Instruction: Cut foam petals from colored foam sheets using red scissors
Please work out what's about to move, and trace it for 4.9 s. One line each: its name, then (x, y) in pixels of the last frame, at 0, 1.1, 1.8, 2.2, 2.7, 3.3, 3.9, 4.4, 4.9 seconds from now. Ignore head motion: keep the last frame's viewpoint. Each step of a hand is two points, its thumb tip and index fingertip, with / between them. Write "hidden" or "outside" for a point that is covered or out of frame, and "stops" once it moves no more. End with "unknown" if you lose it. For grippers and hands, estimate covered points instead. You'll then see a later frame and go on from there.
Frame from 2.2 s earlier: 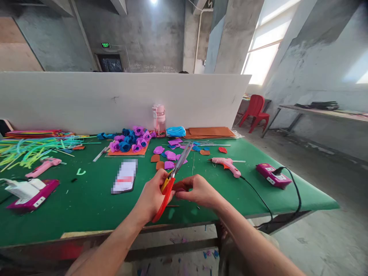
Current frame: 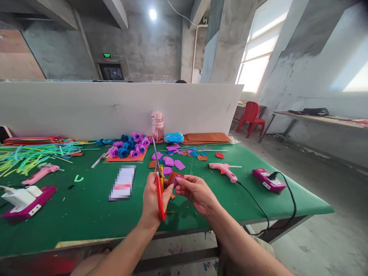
red-handled scissors: (159, 178) (171, 193) (173, 193) (173, 194) (175, 193) (176, 197) (156, 179) (158, 180) (149, 173)
purple and brown foam petal stack: (175, 179) (190, 170) (188, 171) (188, 171) (190, 170) (193, 171) (176, 193) (169, 195) (166, 190)
left hand: (174, 183)/(165, 180) (155, 216)/(168, 201) (160, 207)/(168, 202) (160, 206)/(168, 202) (166, 202)/(171, 201) (173, 206)/(172, 207) (172, 189)/(163, 180) (168, 189)/(161, 183) (164, 182)/(156, 176)
right hand: (176, 178)/(177, 182) (191, 168)/(191, 168) (190, 170)/(189, 170) (189, 170)/(188, 170) (192, 169)/(190, 168) (194, 169)/(193, 169) (174, 191)/(175, 195) (166, 195)/(168, 199) (175, 178)/(169, 191)

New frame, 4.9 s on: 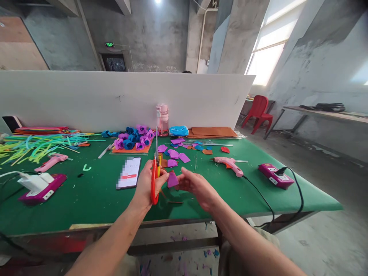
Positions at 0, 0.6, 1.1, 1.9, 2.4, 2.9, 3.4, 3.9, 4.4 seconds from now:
red-handled scissors: (156, 164) (155, 166) (161, 168) (180, 183) (179, 183) (179, 183) (161, 166) stops
purple and brown foam petal stack: (173, 180) (178, 173) (179, 177) (198, 166) (197, 165) (198, 166) (181, 178) stops
left hand: (171, 173)/(163, 167) (173, 169)/(164, 165) (177, 172)/(169, 167) (174, 195)/(177, 191) (169, 195)/(174, 191) (173, 195)/(177, 192) (180, 174)/(172, 168) (177, 174)/(170, 169) (178, 176)/(171, 171)
right hand: (182, 169)/(175, 181) (174, 176)/(178, 174) (181, 172)/(179, 175) (199, 160)/(198, 161) (199, 160)/(198, 161) (200, 159)/(199, 161) (181, 172)/(181, 175) (180, 172)/(180, 175) (178, 175)/(178, 179)

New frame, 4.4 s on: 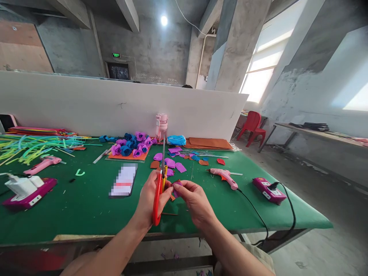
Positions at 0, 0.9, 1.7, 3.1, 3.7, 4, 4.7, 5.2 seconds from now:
red-handled scissors: (161, 176) (178, 193) (178, 193) hidden (170, 183) (172, 184) (168, 186) (177, 190)
purple and brown foam petal stack: (177, 189) (195, 177) (195, 179) (189, 186) (175, 195) (177, 195) (196, 173) (198, 173)
left hand: (175, 186)/(168, 181) (168, 201)/(173, 201) (168, 203)/(174, 201) unknown
right hand: (175, 185)/(175, 189) (193, 174)/(192, 175) (193, 173)/(192, 173) (186, 183)/(187, 188) (172, 198)/(174, 202) (170, 199)/(174, 201) (192, 172)/(191, 172) (193, 173)/(190, 171)

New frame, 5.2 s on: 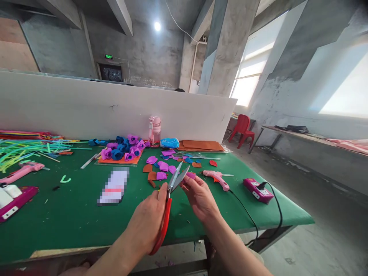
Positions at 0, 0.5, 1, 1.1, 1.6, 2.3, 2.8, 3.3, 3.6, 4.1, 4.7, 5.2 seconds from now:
red-handled scissors: (169, 195) (171, 196) (172, 196) (172, 196) (172, 196) (169, 200) (163, 199) (156, 192) (155, 186) (159, 189) (168, 198) (170, 198)
purple and brown foam petal stack: (190, 176) (188, 178) (189, 178) (189, 178) (189, 177) (188, 179) (187, 180) (181, 187) (172, 192) (174, 194) (187, 184) (186, 186)
left hand: (156, 209)/(167, 185) (159, 208)/(170, 187) (161, 207)/(172, 188) (160, 206)/(171, 187) (161, 209)/(171, 189) (155, 216)/(168, 194) (162, 208)/(167, 197) (167, 200)/(166, 186) (170, 197)/(166, 183) (167, 200)/(166, 184) (158, 206)/(167, 190) (159, 207)/(169, 191)
right hand: (185, 176)/(182, 175) (183, 179)/(180, 177) (183, 178)/(181, 177) (183, 178)/(181, 177) (183, 178)/(181, 177) (182, 180)/(179, 181) (184, 182)/(183, 183) (177, 190)/(176, 190) (168, 194)/(168, 196) (169, 196)/(170, 197) (187, 178)/(187, 177) (186, 180)/(186, 179)

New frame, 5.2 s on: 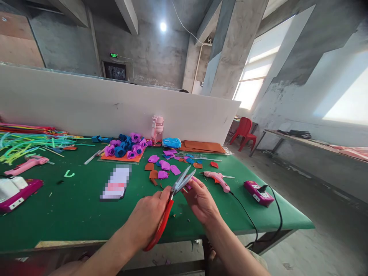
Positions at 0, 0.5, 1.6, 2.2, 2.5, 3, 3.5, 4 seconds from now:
red-handled scissors: (171, 196) (171, 197) (162, 192) (164, 207) stops
purple and brown foam petal stack: (188, 185) (188, 185) (186, 186) (190, 190) stops
left hand: (161, 205)/(170, 189) (163, 208)/(172, 190) (161, 199)/(167, 188) (151, 212)/(166, 202) (149, 215)/(165, 211) (153, 220)/(167, 213) (154, 220)/(166, 213) (153, 224)/(166, 215)
right hand: (188, 179)/(188, 178) (188, 179)/(188, 177) (182, 187)/(182, 187) (184, 200)/(183, 196) stops

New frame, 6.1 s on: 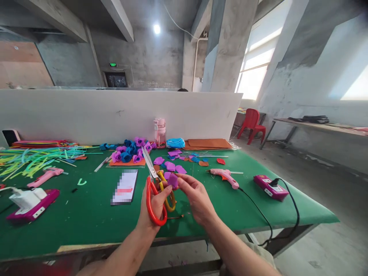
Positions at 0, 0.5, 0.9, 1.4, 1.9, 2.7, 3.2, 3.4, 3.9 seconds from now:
red-handled scissors: (156, 183) (157, 183) (157, 182) (160, 183) (162, 185) (171, 188) (174, 195) stops
purple and brown foam petal stack: (173, 181) (178, 180) (176, 183) (178, 183) (180, 184) (191, 177) (191, 179) stops
left hand: (173, 184)/(163, 173) (176, 184)/(166, 173) (175, 184)/(164, 171) (178, 186)/(166, 173) (179, 187)/(168, 175) (172, 196)/(174, 185) (163, 207)/(174, 188) (166, 209)/(176, 191) (168, 210)/(176, 191)
right hand: (180, 178)/(175, 176) (175, 183)/(175, 178) (174, 186)/(173, 182) (180, 179)/(177, 178) (180, 179)/(181, 181) (192, 171)/(191, 171) (191, 175)/(189, 176) stops

